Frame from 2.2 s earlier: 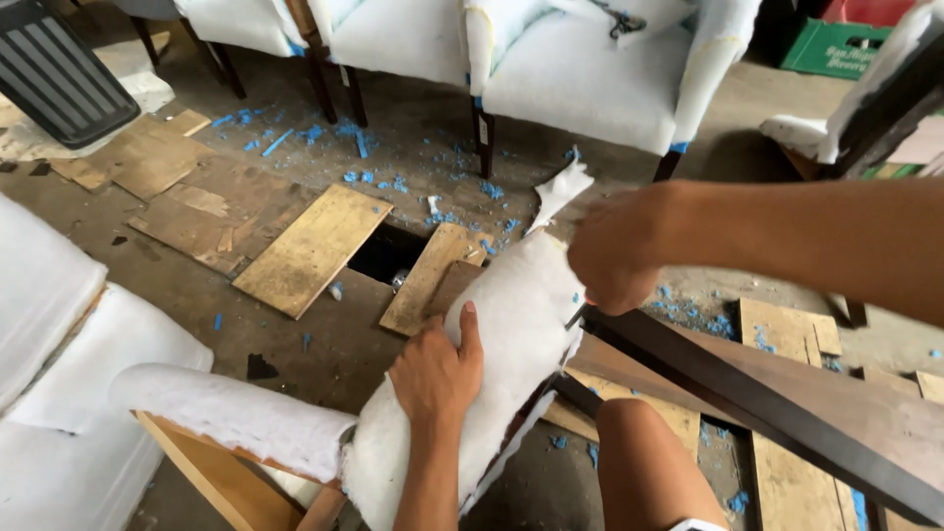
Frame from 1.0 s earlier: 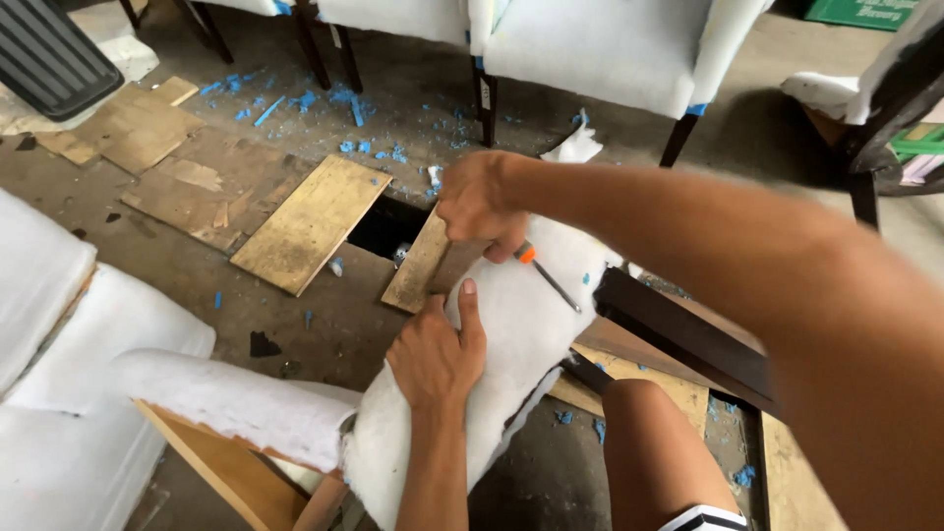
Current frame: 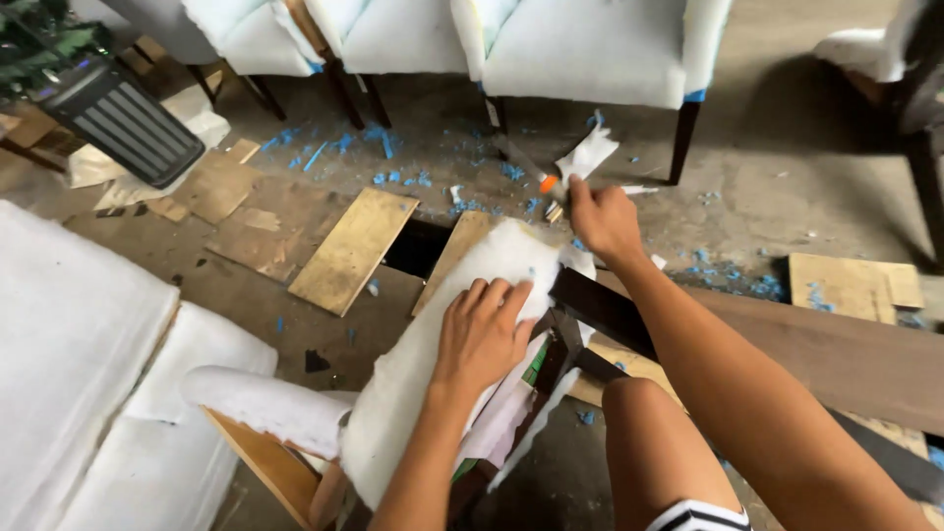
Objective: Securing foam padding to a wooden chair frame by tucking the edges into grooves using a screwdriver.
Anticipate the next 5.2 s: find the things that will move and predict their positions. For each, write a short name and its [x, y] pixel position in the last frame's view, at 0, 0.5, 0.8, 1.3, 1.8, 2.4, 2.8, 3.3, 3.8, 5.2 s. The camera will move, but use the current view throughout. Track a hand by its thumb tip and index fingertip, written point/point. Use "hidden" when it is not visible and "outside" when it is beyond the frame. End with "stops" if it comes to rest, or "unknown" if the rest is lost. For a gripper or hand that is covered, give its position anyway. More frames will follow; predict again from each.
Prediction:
orange and grey screwdriver: [547, 184] [540, 178] [568, 156] [602, 270] [590, 255] [583, 258] [600, 253] [607, 266] [608, 260] [598, 248]
white foam padding sheet: [443, 354] [457, 332] [450, 338] [449, 360] [455, 354] [461, 359] [461, 358] [456, 354] [455, 351] [450, 362]
left hand: [530, 319]/[527, 284] [475, 247]/[481, 228] [532, 273]/[538, 252] [512, 235]/[507, 233] [503, 231]/[472, 260] [504, 234]/[483, 273] [493, 228]/[483, 274] [492, 225]/[475, 265] [482, 224]/[474, 267] [492, 222]/[485, 283]
right hand: [571, 172]/[573, 219] [567, 171]/[561, 220] [569, 168]/[568, 188] [625, 281]/[613, 259] [608, 269]/[593, 243] [614, 263]/[587, 246] [613, 263]/[598, 244] [615, 255]/[618, 276] [621, 272]/[613, 266] [610, 258]/[601, 233]

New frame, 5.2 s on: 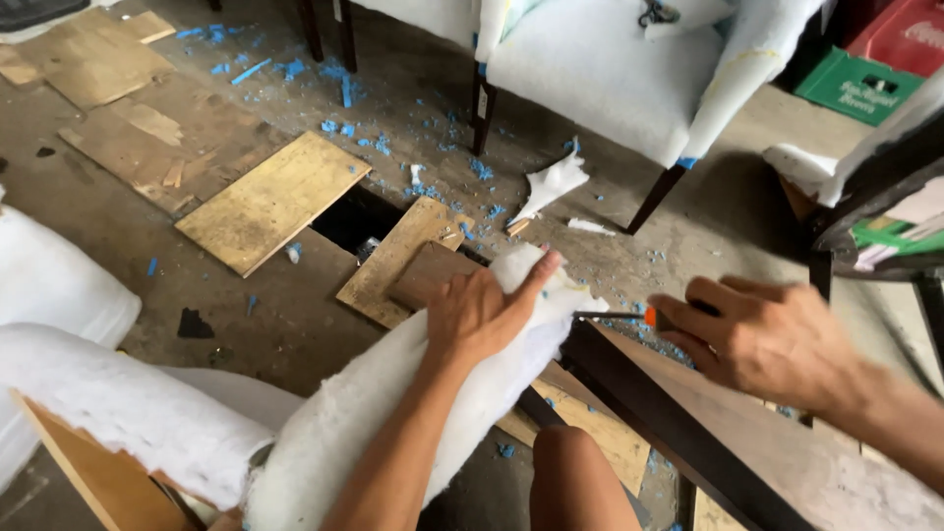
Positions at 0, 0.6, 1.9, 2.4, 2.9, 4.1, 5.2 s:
orange and grey screwdriver: [651, 316] [629, 328] [705, 444] [631, 392] [572, 351] [465, 439] [461, 482]
white foam padding sheet: [443, 406] [456, 390] [428, 391] [445, 357] [437, 383] [404, 384] [430, 360]
left hand: [551, 255]/[494, 313] [541, 248]/[488, 298] [512, 271]/[500, 250] [492, 380]/[493, 301] outside outside/[320, 497] outside/[331, 456]
right hand: [662, 332]/[658, 301] [626, 343]/[621, 318] [731, 436]/[680, 470] unknown

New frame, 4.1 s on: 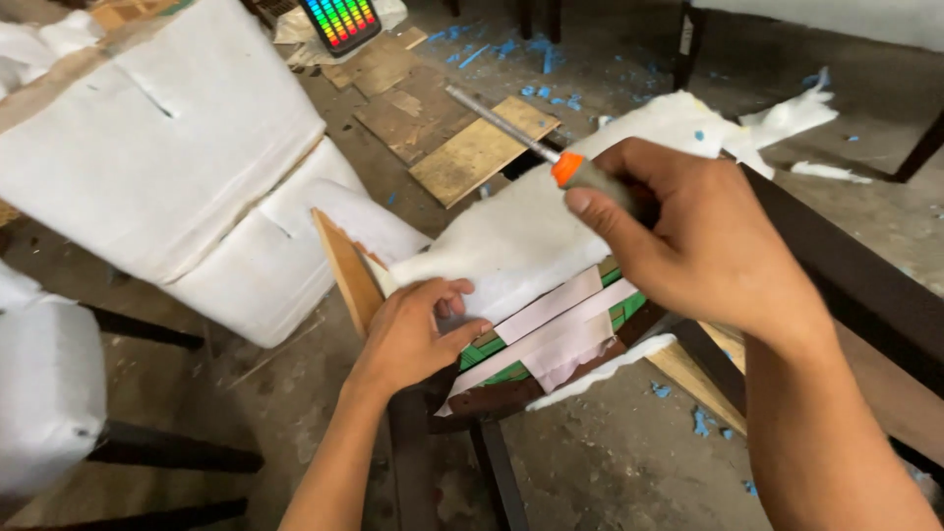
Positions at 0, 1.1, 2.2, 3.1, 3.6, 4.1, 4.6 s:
orange and grey screwdriver: [569, 170] [574, 258] [541, 348] [536, 343] [522, 350] [528, 369] [519, 383]
white foam padding sheet: [546, 214] [572, 197] [578, 182] [583, 187] [573, 191] [554, 196] [565, 193]
left hand: [483, 325]/[470, 295] [482, 326]/[481, 266] [440, 220]/[420, 264] [437, 219]/[417, 263] [436, 219]/[422, 261] [435, 222]/[417, 265] [436, 227]/[409, 265]
right hand: [580, 200]/[599, 211] [589, 296]/[594, 253] [556, 363]/[547, 335] [548, 352]/[540, 328] [530, 355]/[517, 338] [534, 354]/[548, 393] [531, 390]/[516, 394]

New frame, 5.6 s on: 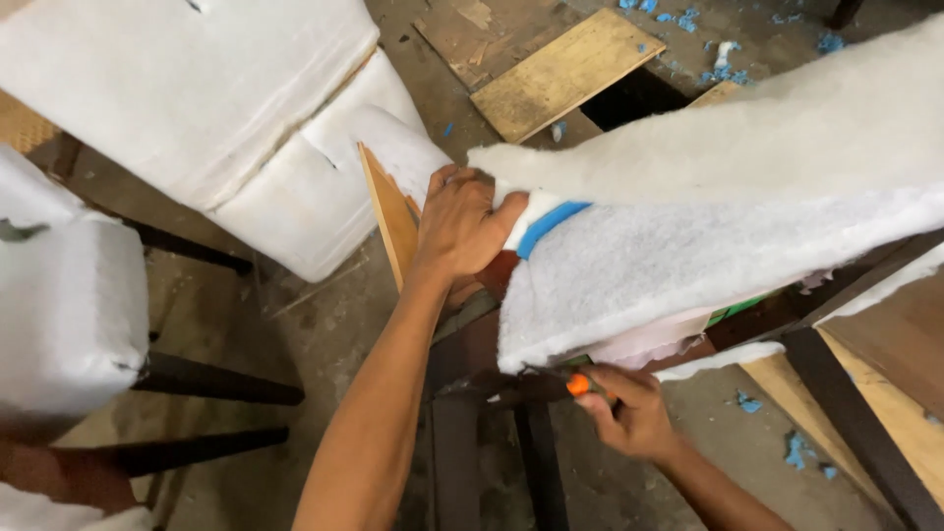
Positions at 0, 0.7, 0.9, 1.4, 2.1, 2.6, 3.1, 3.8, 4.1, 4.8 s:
orange and grey screwdriver: [578, 385] [575, 393] [606, 434] [626, 409] [639, 404] [639, 435] [611, 353] [616, 359] [598, 354] [628, 390]
white foam padding sheet: [723, 177] [709, 179] [721, 174] [741, 175] [643, 238] [661, 187] [715, 181] [730, 176] [731, 170] [715, 195]
left hand: [521, 194]/[489, 238] [512, 189]/[482, 227] [512, 189]/[468, 225] [518, 184]/[493, 232] [521, 184]/[504, 202] [497, 189]/[479, 210] [508, 196]/[483, 202] [517, 184]/[494, 229] [519, 180]/[486, 233] [488, 258]/[446, 260]
right hand: [583, 398]/[578, 373] [581, 394]/[617, 420] [615, 440]/[604, 442] [646, 423]/[627, 453] [656, 421]/[645, 447] [660, 438]/[622, 476] [618, 363]/[603, 355] [644, 363]/[605, 344] [598, 368]/[592, 345] [629, 406]/[628, 395]

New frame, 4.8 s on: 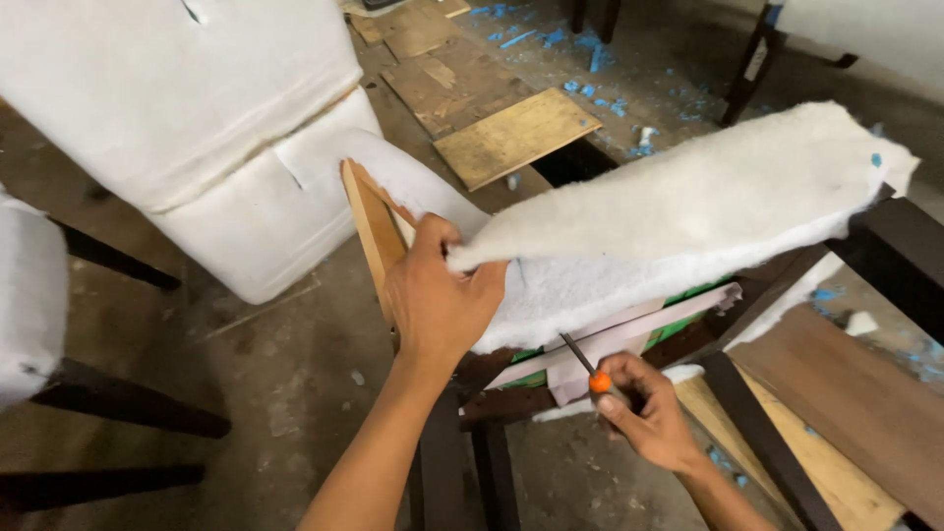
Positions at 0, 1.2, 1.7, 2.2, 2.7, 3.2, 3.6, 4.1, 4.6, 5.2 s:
orange and grey screwdriver: [599, 382] [659, 379] [611, 388] [574, 410] [554, 408] [546, 363] [551, 395] [576, 393] [578, 391] [571, 422]
white foam padding sheet: [679, 207] [638, 233] [632, 229] [637, 233] [635, 231] [628, 238] [572, 250] [623, 237] [628, 238] [631, 234]
left hand: [494, 253]/[456, 253] [518, 326]/[525, 325] [524, 325]/[498, 268] [495, 302]/[448, 258] [501, 297]/[441, 279] [489, 304]/[437, 299] [452, 314]/[405, 288] [520, 344]/[517, 324] [519, 330]/[503, 324] [515, 326]/[438, 285]
right hand: [601, 394]/[597, 389] [662, 397]/[708, 431] [614, 395]/[609, 411] [581, 420]/[560, 440] [559, 423]/[541, 441] [547, 370]/[529, 369] [564, 393]/[534, 422] [584, 387]/[566, 418] [584, 399]/[564, 397] [572, 423]/[566, 475]

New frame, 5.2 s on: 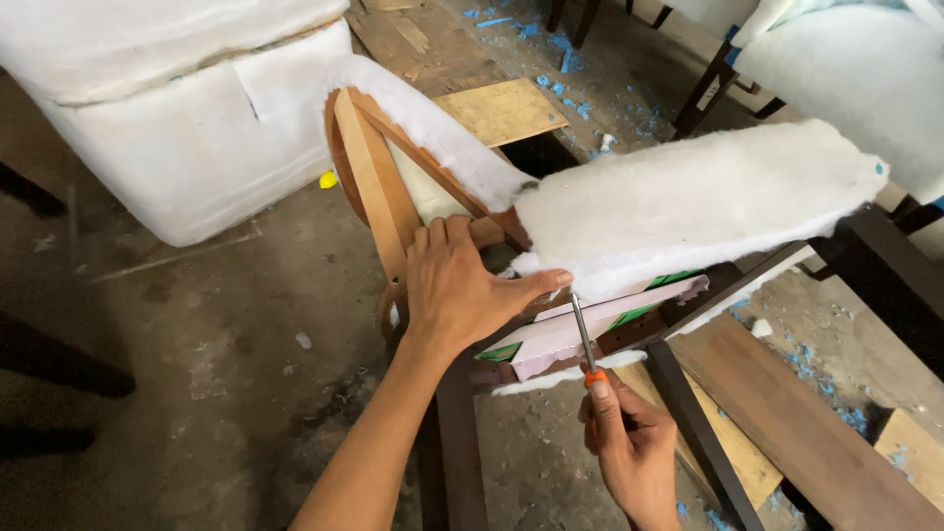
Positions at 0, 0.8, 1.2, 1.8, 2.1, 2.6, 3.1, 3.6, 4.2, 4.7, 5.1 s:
orange and grey screwdriver: [594, 379] [557, 342] [572, 359] [568, 333] [567, 318] [587, 337] [592, 333] [586, 336] [560, 342] [551, 355] [546, 362]
white foam padding sheet: [696, 199] [688, 203] [690, 199] [694, 198] [701, 196] [718, 192] [729, 188] [725, 192] [700, 190] [703, 191] [725, 196]
left hand: [562, 279]/[469, 232] [557, 281]/[467, 236] [558, 281]/[475, 236] [556, 285]/[471, 233] [552, 288]/[471, 227] [595, 289]/[589, 296] [600, 267]/[592, 272] [578, 308]/[592, 281] [588, 293]/[553, 268] [564, 271]/[524, 262] [560, 285]/[555, 278]
right hand: [599, 379]/[584, 430] [566, 348]/[527, 358] [587, 372]/[554, 372] [563, 344]/[572, 321] [557, 322]/[575, 299] [577, 343]/[593, 324] [580, 340]/[598, 319] [573, 340]/[596, 320] [582, 339]/[532, 353] [566, 358]/[532, 361] [560, 369]/[538, 361]

